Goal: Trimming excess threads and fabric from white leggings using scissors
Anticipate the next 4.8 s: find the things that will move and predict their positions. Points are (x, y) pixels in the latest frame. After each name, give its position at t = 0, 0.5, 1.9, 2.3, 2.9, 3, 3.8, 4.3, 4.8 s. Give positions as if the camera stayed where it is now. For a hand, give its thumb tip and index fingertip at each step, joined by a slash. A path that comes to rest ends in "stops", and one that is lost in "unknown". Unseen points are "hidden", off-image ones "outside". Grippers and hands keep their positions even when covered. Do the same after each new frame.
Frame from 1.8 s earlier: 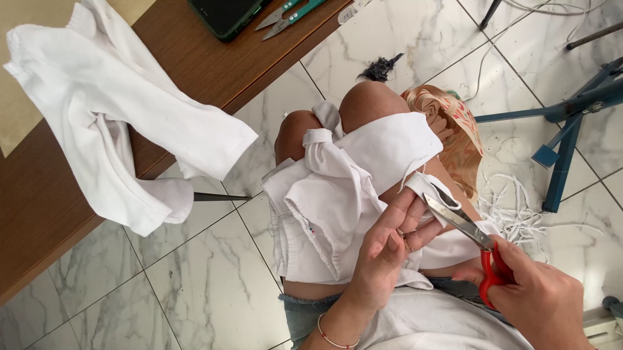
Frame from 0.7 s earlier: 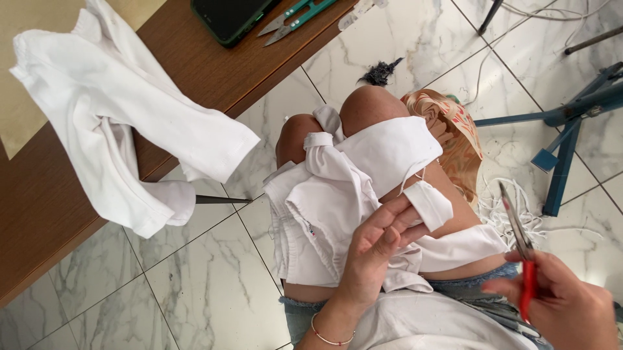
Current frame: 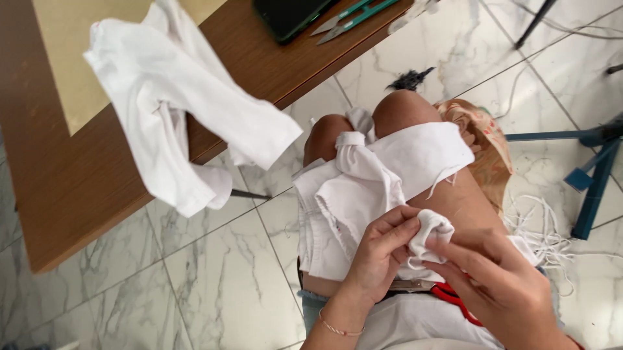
white leggings: (358, 199) (365, 205) (373, 211) (381, 206) (406, 234) (415, 239) (427, 217) (422, 214) (405, 221)
left hand: (413, 223)/(419, 216) (421, 226)/(436, 228) (462, 289)/(451, 272) (348, 147)/(343, 139) (403, 191)/(401, 185) (413, 191)/(412, 186) (424, 237)/(402, 236) (455, 281)/(447, 293) (403, 284)/(415, 300)
right hand: (440, 271)/(439, 247) (587, 266)/(572, 253) (527, 265)/(536, 269) (521, 199)/(511, 191) (422, 183)/(424, 178) (442, 179)/(439, 171) (476, 228)/(464, 239) (488, 218)/(483, 224) (465, 263)/(449, 266)

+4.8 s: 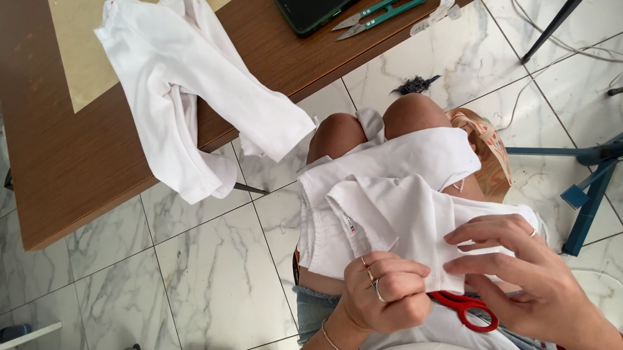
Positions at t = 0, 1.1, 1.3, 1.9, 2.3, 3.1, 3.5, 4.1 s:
white leggings: (409, 222) (434, 195) (437, 197) (448, 197) (430, 280) (196, 58) (195, 89) (195, 89)
white leggings: (385, 165) (385, 165) (385, 165) (385, 165) (385, 165) (385, 165) (366, 219) (366, 216)
left hand: (406, 282)/(417, 298) (401, 235)/(401, 234) (427, 250)/(426, 242) (459, 290)/(420, 219) (401, 301)/(399, 259) (239, 96)/(205, 53) (306, 204)/(306, 205) (331, 233)/(294, 189)
right hand: (467, 266)/(451, 267) (423, 250)/(431, 233) (422, 250)/(428, 224) (492, 219)/(456, 213) (497, 244)/(476, 195) (503, 220)/(501, 210) (447, 199)/(435, 188) (524, 227)/(522, 216)

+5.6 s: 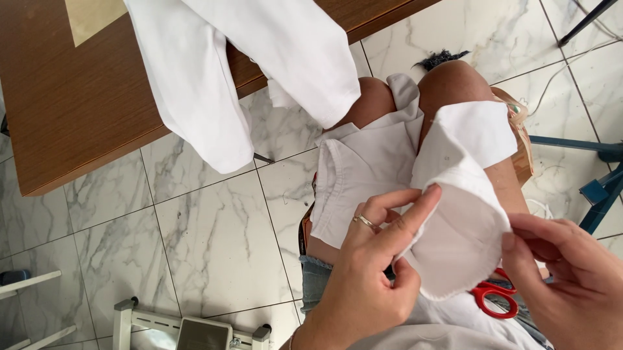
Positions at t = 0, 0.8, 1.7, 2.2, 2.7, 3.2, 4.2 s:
white leggings: (458, 209) (498, 229) (378, 179) (392, 176) (403, 176) (397, 177) (423, 174)
left hand: (390, 256)/(434, 193) (588, 333)/outside (342, 183)/(341, 146) (505, 246)/(493, 243) (475, 264)/(470, 264) (469, 254)/(478, 258) (450, 279)/(443, 286)
right hand: (506, 238)/(507, 218) (562, 285)/(580, 248) (546, 241)/(529, 238) (498, 261)/(523, 249) (479, 265)/(480, 249) (493, 264)/(487, 250) (453, 250)/(464, 268)

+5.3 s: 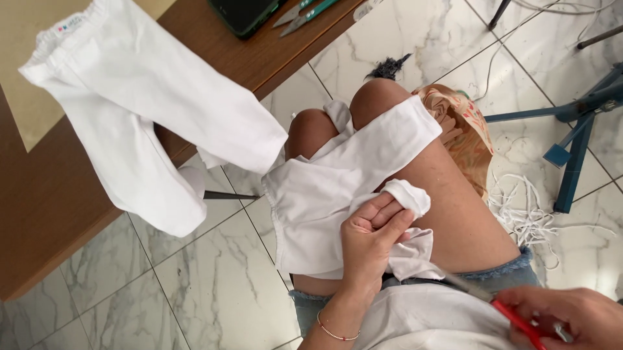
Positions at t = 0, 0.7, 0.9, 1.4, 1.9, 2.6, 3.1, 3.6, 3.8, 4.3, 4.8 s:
red-handled scissors: (494, 302) (474, 247) (472, 244) (467, 243) (463, 241) (473, 179) (488, 181) (484, 218) (483, 255) (469, 237) (469, 228)
white leggings: (336, 199) (331, 204) (333, 202) (329, 202) (329, 203) (337, 199) (338, 196) (328, 196) (325, 198) (321, 197) (319, 198)
left hand: (409, 212)/(401, 187) (415, 220)/(393, 182) (423, 226)/(398, 186) (423, 226)/(404, 189) (413, 214)/(404, 186) (403, 244)/(411, 245) (404, 241)/(406, 256) (359, 230)/(385, 194) (337, 208)/(373, 175) (324, 204)/(365, 176) (329, 202)/(382, 170)
right hand: (515, 339)/(498, 304) (454, 285)/(495, 265) (476, 274)/(491, 247) (448, 285)/(487, 266) (449, 278)/(479, 263) (431, 218)/(451, 211) (431, 214)/(469, 211) (464, 272)/(474, 223) (474, 301)/(496, 254) (454, 279)/(484, 246) (509, 256)/(487, 233)

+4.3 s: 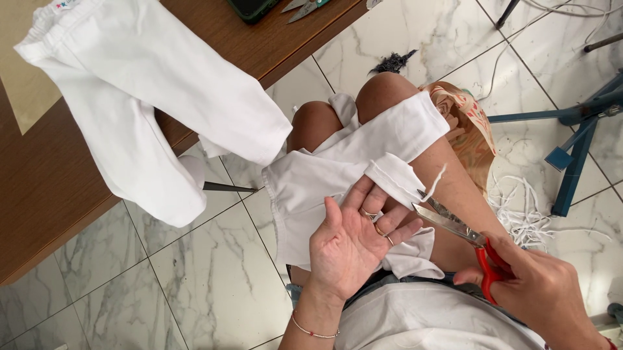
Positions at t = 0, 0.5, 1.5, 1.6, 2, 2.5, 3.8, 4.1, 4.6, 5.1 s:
red-handled scissors: (475, 239) (475, 230) (476, 231) (473, 230) (473, 230) (469, 229) (495, 201) (503, 234) (491, 250) (488, 244)
white leggings: (328, 192) (326, 193) (329, 195) (330, 194) (329, 194) (331, 196) (345, 198) stops
left hand: (331, 199)/(375, 172) (337, 197)/(392, 167) (347, 203)/(401, 167) (361, 221)/(403, 170) (374, 229)/(405, 170) (381, 231)/(416, 173) (433, 254)/(450, 237) (399, 253)/(422, 196) (401, 252)/(428, 187) (399, 248)/(425, 182)
right hand: (455, 281)/(488, 249) (512, 260)/(491, 236) (456, 261)/(491, 246) (456, 257)/(488, 249) (466, 261)/(491, 255) (452, 266)/(491, 257) (453, 217)/(481, 219) (471, 278)/(505, 241) (458, 283)/(503, 251) (459, 278)/(501, 252)

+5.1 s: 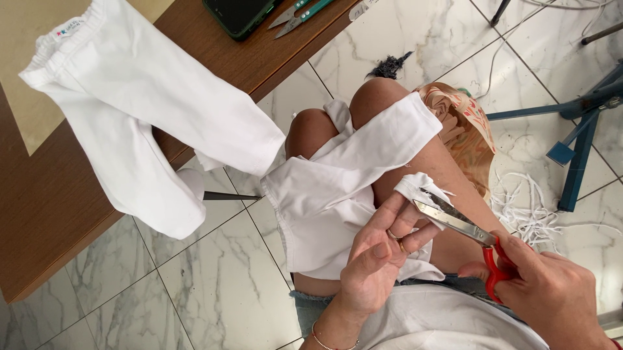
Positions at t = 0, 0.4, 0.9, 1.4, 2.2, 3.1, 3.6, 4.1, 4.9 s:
red-handled scissors: (486, 240) (492, 238) (516, 209) (581, 200) (497, 170) (502, 195) (478, 201) (491, 185) (526, 227)
white leggings: (333, 201) (332, 202) (338, 204) (337, 202) (339, 214) stops
left hand: (387, 247)/(415, 182) (386, 239)/(410, 179) (426, 254)/(437, 203) (369, 249)/(354, 264) (429, 245)/(427, 233) (467, 272)/(421, 251) (440, 241)/(431, 239) (428, 230)/(435, 225) (431, 197)/(432, 167)
right hand: (459, 275)/(499, 248) (476, 270)/(499, 245) (454, 232)/(487, 222) (537, 231)/(559, 217) (450, 217)/(465, 201) (453, 239)/(473, 231) (443, 249)/(463, 223) (450, 222)/(467, 207) (495, 252)/(525, 242)

